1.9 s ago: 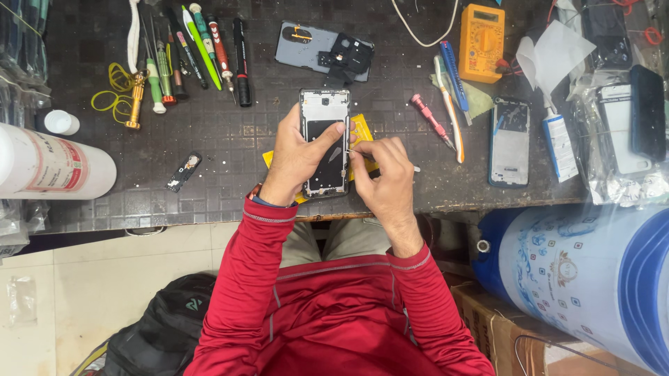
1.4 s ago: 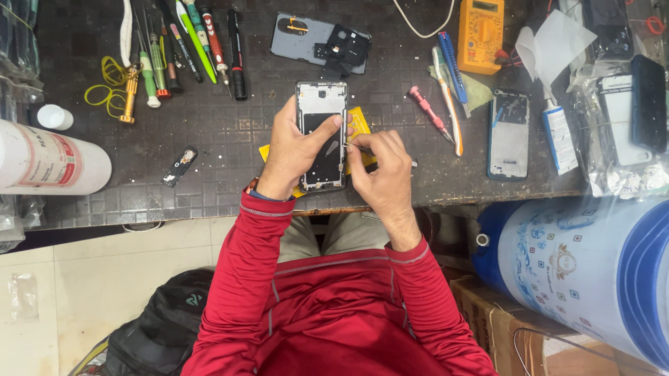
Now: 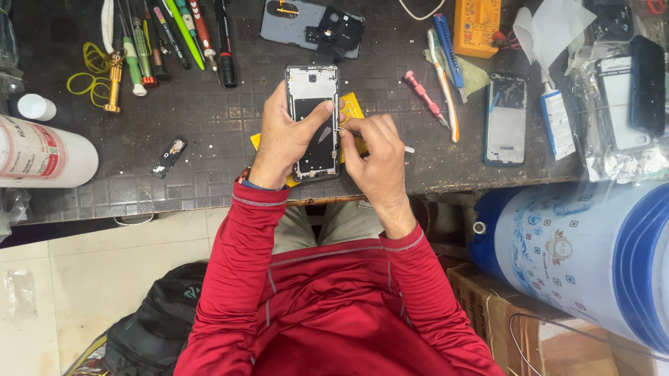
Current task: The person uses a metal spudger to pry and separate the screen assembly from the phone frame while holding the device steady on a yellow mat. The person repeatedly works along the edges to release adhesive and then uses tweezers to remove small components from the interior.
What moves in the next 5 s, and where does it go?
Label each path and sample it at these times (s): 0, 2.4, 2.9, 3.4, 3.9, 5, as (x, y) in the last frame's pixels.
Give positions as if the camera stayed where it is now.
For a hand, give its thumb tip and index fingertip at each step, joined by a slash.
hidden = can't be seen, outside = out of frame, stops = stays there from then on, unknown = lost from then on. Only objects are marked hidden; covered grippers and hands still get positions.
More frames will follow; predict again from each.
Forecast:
opened phone with silver and black interior: (313, 122) (318, 131) (325, 139) (316, 148) (315, 134) (325, 143)
metal tweezers: (375, 139) hidden hidden hidden (382, 156) (386, 170)
left hand: (331, 101)/(324, 84) (334, 109)/(330, 89) (341, 117)/(336, 99) (334, 127)/(327, 106) (334, 111)/(327, 91) (341, 124)/(334, 105)

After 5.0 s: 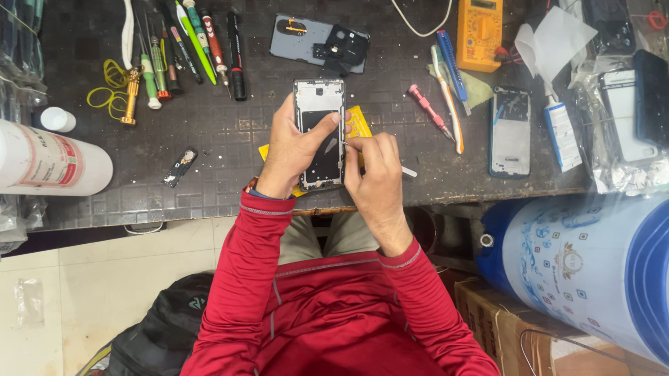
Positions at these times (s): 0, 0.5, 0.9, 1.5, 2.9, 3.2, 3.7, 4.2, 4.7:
opened phone with silver and black interior: (320, 134) (316, 137) (312, 137) (324, 137) (332, 140) (334, 139) (336, 139) stops
metal tweezers: (379, 159) (372, 158) (354, 149) (362, 149) (366, 152) (367, 152) (369, 153) (370, 153) (374, 151)
left hand: (336, 114)/(329, 96) (333, 116)/(325, 96) (329, 116)/(322, 98) (341, 119)/(335, 102) (349, 122)/(343, 104) (350, 122)/(345, 106) (353, 122)/(347, 106) stops
right hand: (351, 149)/(353, 144) (352, 149)/(356, 140) (343, 153)/(344, 142) (355, 155)/(355, 147) (370, 158)/(363, 148) (373, 158)/(364, 147) (375, 157)/(372, 152) (376, 158)/(375, 151) (379, 156)/(379, 147)

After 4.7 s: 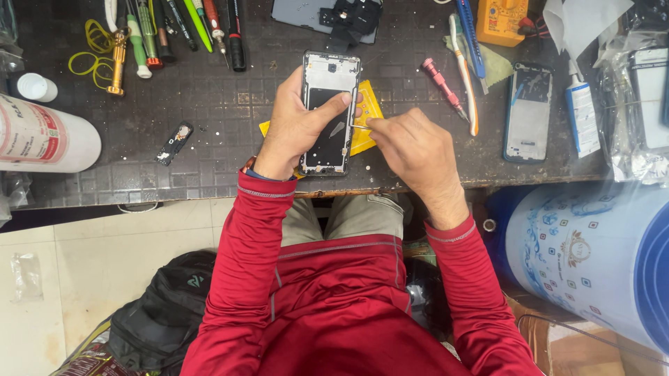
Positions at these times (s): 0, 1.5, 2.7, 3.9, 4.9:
metal tweezers: (369, 128) (395, 108) (392, 109) (411, 115) (386, 134)
left hand: (349, 94)/(343, 75) (344, 96)/(346, 78) (356, 90)/(337, 64) (257, 105)/(261, 115) (360, 141)/(355, 138)
right hand: (375, 134)/(374, 124) (398, 113)/(402, 104) (395, 113)/(400, 106) (417, 117)/(423, 114) (392, 135)/(398, 131)

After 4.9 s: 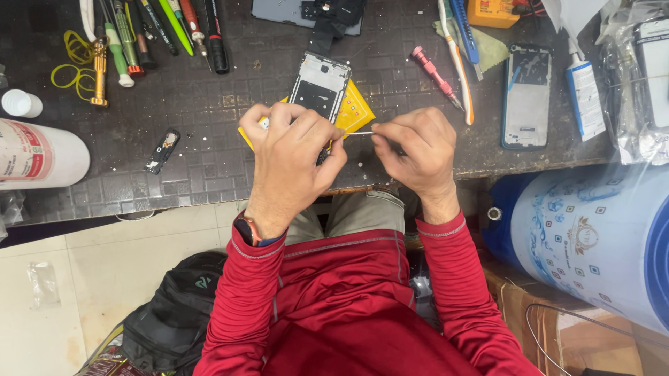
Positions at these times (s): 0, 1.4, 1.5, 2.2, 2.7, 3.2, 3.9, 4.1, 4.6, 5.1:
opened phone with silver and black interior: (316, 102) (316, 102) (316, 102) (316, 102) (311, 105) (323, 93) (293, 84) (294, 86) (295, 87) (296, 95)
metal tweezers: (368, 133) (368, 137) (375, 135) (408, 111) (431, 95) (454, 84) (490, 76) (428, 105) (382, 104) (383, 110)
left hand: (340, 142)/(334, 139) (336, 138)/(331, 134) (321, 132)/(315, 129) (279, 123)/(263, 116) (333, 124)/(284, 78) (339, 96)/(310, 81) (252, 42)/(317, 55) (254, 46)/(317, 57) (310, 79)/(317, 71) (315, 88)/(318, 78)
right hand: (375, 132)/(380, 128) (372, 134)/(380, 129) (376, 131)/(384, 128) (418, 103)/(422, 99) (427, 96)/(432, 91) (467, 88)/(484, 87) (458, 88)/(460, 73) (406, 101)/(411, 96) (349, 98)/(358, 93) (350, 104)/(361, 100)

